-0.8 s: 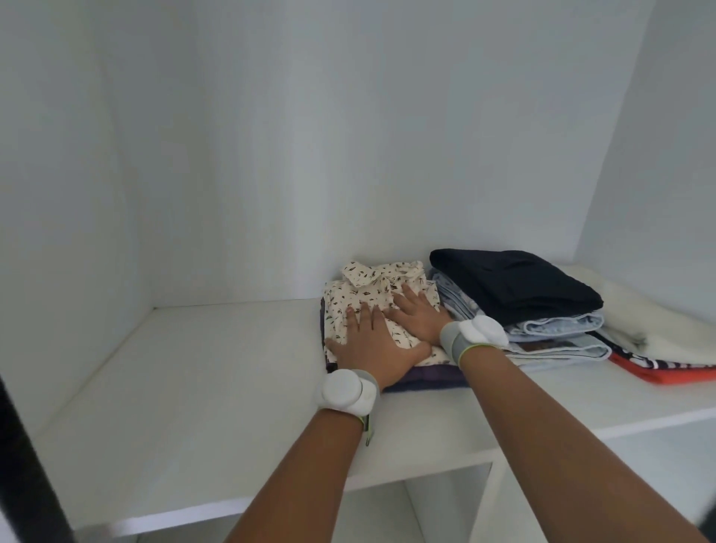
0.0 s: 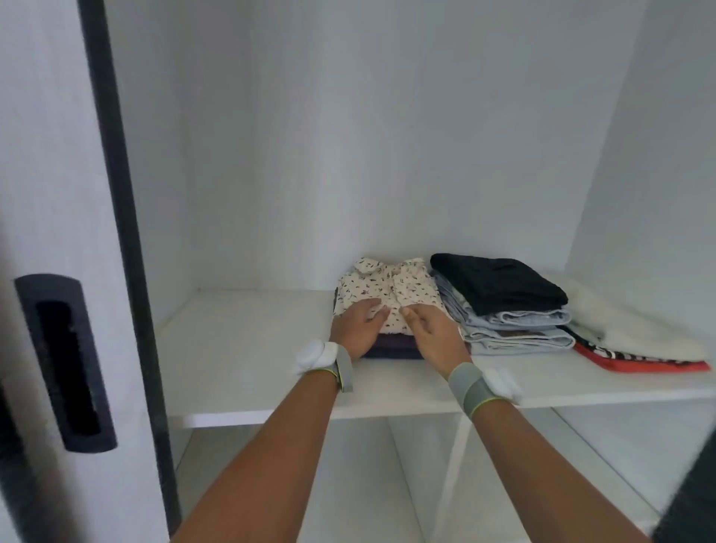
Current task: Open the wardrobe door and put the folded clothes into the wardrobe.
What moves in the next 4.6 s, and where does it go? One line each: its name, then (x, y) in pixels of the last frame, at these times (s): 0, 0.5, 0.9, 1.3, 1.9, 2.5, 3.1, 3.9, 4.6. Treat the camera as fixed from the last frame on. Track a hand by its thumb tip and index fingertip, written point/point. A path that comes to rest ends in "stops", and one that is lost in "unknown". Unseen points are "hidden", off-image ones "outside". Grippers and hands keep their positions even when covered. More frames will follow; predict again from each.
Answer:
folded cream patterned shirt: (388, 294) (392, 317) (392, 317) (392, 317) (392, 317) (392, 317) (392, 317) (392, 317) hidden
sliding wardrobe door with black handle: (67, 280) (67, 280) (33, 326) (45, 340) (77, 342) (118, 331) (168, 316) (202, 331) (254, 330)
left hand: (389, 307)/(381, 300) (282, 338)/(298, 323) (80, 324)/(7, 252) (63, 336)/(3, 266) (96, 366)/(55, 274) (126, 361)/(132, 282) (180, 308)/(198, 253) (278, 313)/(295, 260) (400, 329)/(431, 269)
right hand: (405, 308)/(403, 317) (326, 339)/(308, 341) (79, 395)/(142, 312) (92, 347)/(134, 335) (140, 361)/(176, 332) (159, 383)/(203, 313) (211, 365)/(253, 335) (299, 356)/(337, 336) (417, 355)/(448, 344)

